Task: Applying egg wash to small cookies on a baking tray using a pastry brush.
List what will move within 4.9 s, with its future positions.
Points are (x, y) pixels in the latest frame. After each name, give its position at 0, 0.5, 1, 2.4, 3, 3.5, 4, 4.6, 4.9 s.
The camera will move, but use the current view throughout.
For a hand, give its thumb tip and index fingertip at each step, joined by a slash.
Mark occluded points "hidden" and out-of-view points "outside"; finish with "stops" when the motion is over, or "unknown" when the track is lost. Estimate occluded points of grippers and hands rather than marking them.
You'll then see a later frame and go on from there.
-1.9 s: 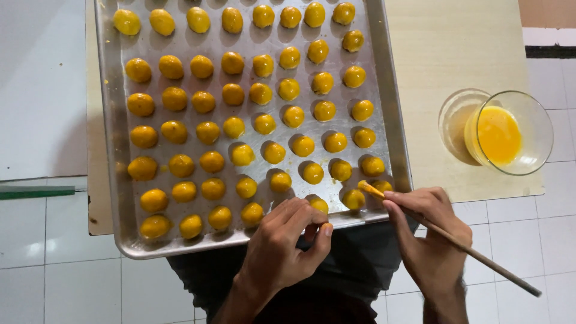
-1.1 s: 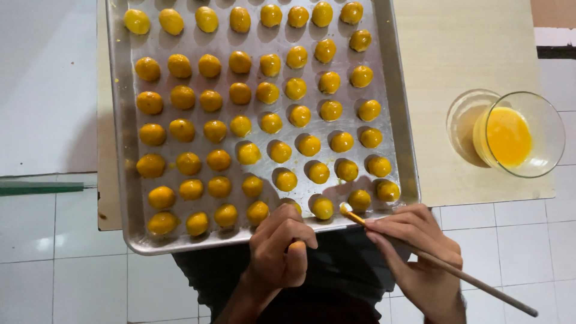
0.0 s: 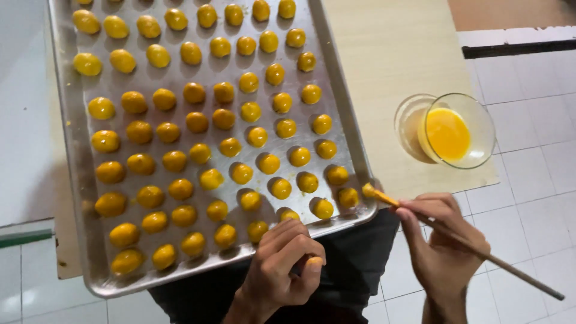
wooden-handled pastry brush: (464, 243) (518, 166) (529, 178) (504, 194) (503, 194) (496, 222) (365, 259) (366, 256) (374, 256)
left hand: (317, 256)/(317, 262) (377, 237)/(359, 243) (383, 235)/(359, 242) (381, 236)/(358, 243) (376, 232)/(358, 239) (287, 258)/(301, 270) (228, 256)/(246, 267) (233, 247)/(253, 261) (235, 250)/(252, 259)
right hand: (397, 209)/(404, 206) (467, 149)/(467, 148) (478, 149)/(485, 151) (479, 159)/(484, 147) (481, 158)/(481, 147) (464, 179)/(466, 170) (318, 235)/(314, 230) (314, 232)/(312, 230) (322, 228)/(317, 223)

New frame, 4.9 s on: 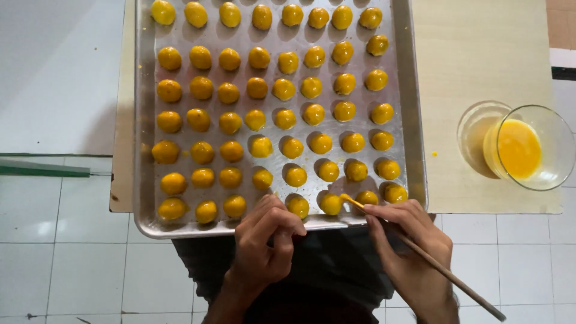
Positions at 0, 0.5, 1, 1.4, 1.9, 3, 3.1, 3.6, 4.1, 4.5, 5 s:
wooden-handled pastry brush: (423, 257) (421, 248) (408, 237) (399, 254) (401, 254) (399, 251) (399, 248) (396, 248) (412, 253) (419, 248) (434, 250)
glass bowl of egg wash: (531, 148) (531, 148) (531, 148) (531, 148) (531, 148) (516, 149) (499, 153) (469, 154) (474, 153) stops
left hand: (284, 219)/(298, 232) (282, 219)/(296, 233) (281, 220)/(295, 232) (283, 215)/(297, 230) (337, 223)/(361, 220) (350, 213)/(354, 221) (353, 212)/(355, 218) (349, 212)/(352, 211) (354, 209)/(359, 214) (339, 220)/(343, 202) (327, 216)/(334, 194)
right hand: (369, 218)/(366, 211) (368, 220)/(363, 213) (350, 214)/(343, 204) (343, 224)/(333, 211) (354, 229)/(363, 223) (537, 185)/(540, 164) (524, 183)/(526, 166) (495, 180)/(498, 161) (386, 270)/(423, 213) (385, 238)/(383, 229) (401, 236)/(398, 227)

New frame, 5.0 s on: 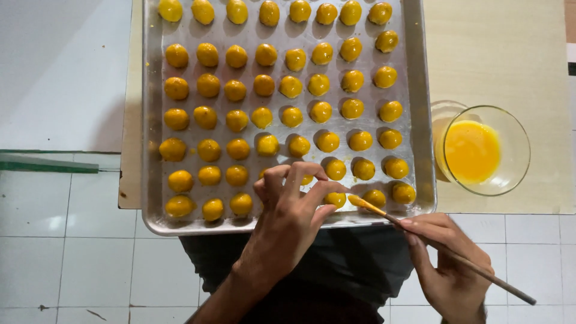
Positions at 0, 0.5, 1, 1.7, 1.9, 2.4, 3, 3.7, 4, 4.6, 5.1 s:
wooden-handled pastry brush: (443, 249) (428, 241) (436, 230) (436, 229) (434, 235) (431, 242) (412, 247) (397, 246) (394, 243) (404, 236) (400, 226)
left hand: (333, 214)/(341, 191) (335, 213)/(337, 188) (335, 211)/(335, 186) (334, 211)/(333, 186) (334, 211)/(334, 184) (329, 209)/(335, 185) (311, 201)/(322, 188) (294, 219)/(302, 198) (299, 218)/(303, 195) (298, 215)/(298, 190) (292, 196)/(299, 191)
right hand: (409, 234)/(406, 226) (397, 229)/(391, 220) (396, 218)/(386, 207) (400, 218)/(391, 211) (394, 220)/(383, 211) (391, 227)/(380, 217) (374, 236)/(363, 227) (359, 234)/(349, 226) (357, 228)/(348, 221) (363, 221)/(353, 212) (359, 210)/(348, 200)

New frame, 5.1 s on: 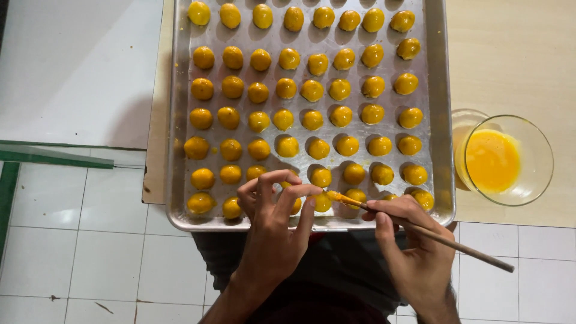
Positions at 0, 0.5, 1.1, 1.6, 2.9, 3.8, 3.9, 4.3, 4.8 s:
wooden-handled pastry brush: (420, 230) (421, 239) (414, 246) (413, 256) (426, 248) (409, 251) (409, 250) (434, 253) (552, 234)
left hand: (311, 197)/(319, 192) (300, 195)/(317, 192) (299, 197)/(318, 194) (295, 196)/(316, 196) (295, 196)/(317, 194) (297, 196)/(316, 194) (298, 197)/(316, 195) (297, 197)/(317, 193) (311, 201)/(322, 204)
right hand: (378, 213)/(367, 203) (379, 218)/(369, 206) (376, 226)/(366, 215) (373, 234)/(366, 225) (389, 230)/(378, 221) (376, 234)/(368, 223) (375, 233)/(369, 221) (393, 235)/(382, 225) (540, 221)/(535, 215)

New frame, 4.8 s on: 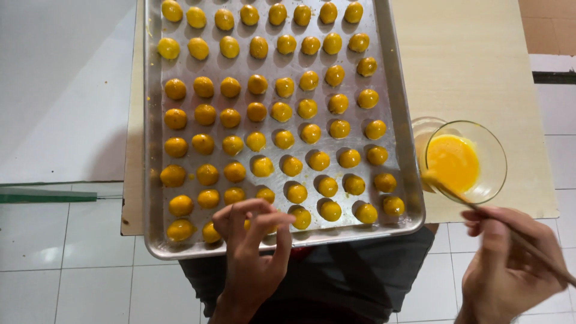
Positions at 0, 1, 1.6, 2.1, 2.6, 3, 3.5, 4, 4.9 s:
wooden-handled pastry brush: (504, 229) (535, 202) (558, 160) (550, 189) (566, 198) (562, 188) (569, 230) outside outside
metal baking tray of cookies: (276, 117) (271, 109) (241, 110) (216, 80) (203, 73) (193, 82) (215, 93) (263, 85) (262, 81)
left hand: (282, 219)/(293, 221) (221, 248)/(217, 254) (166, 254)/(170, 272) (48, 148)/(44, 173) (320, 131)/(321, 123) (317, 133)/(318, 133) (262, 190)/(269, 192) (235, 186)/(263, 183) (238, 179)/(259, 186)
right hand: (493, 217)/(488, 212) (517, 181)/(515, 181) (499, 153)/(523, 137) (497, 181)/(521, 170) (503, 180)/(523, 171) (501, 171)/(520, 164) (510, 203)/(534, 199) (526, 257)/(552, 260) (560, 202)/outside

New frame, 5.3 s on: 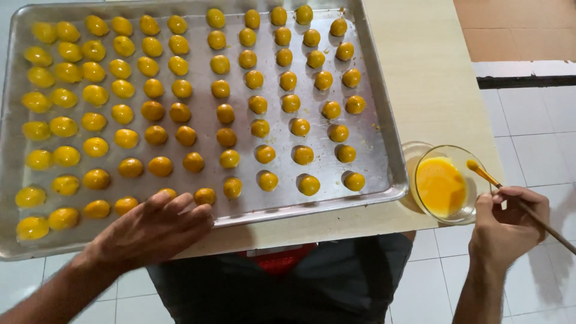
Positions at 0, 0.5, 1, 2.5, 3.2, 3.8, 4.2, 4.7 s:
wooden-handled pastry brush: (526, 210) (529, 216) (516, 183) (542, 201) (547, 215) (506, 213) (519, 210) (523, 219)
metal baking tray of cookies: (200, 117) (197, 122) (191, 127) (211, 129) stops
left hand: (193, 218)/(204, 214) (352, 210)/(334, 196) (346, 211)/(331, 210) (353, 213)/(346, 209) (372, 214)/(361, 208) (361, 201)/(358, 196) (359, 201)/(358, 193) (359, 198)/(357, 192)
right hand: (486, 194)/(508, 193) (485, 193)/(505, 195) (484, 173)/(505, 174) (500, 179)/(503, 186) (494, 182)/(496, 186) (466, 185)/(469, 179) (473, 185)/(474, 180) (483, 188)/(480, 179)

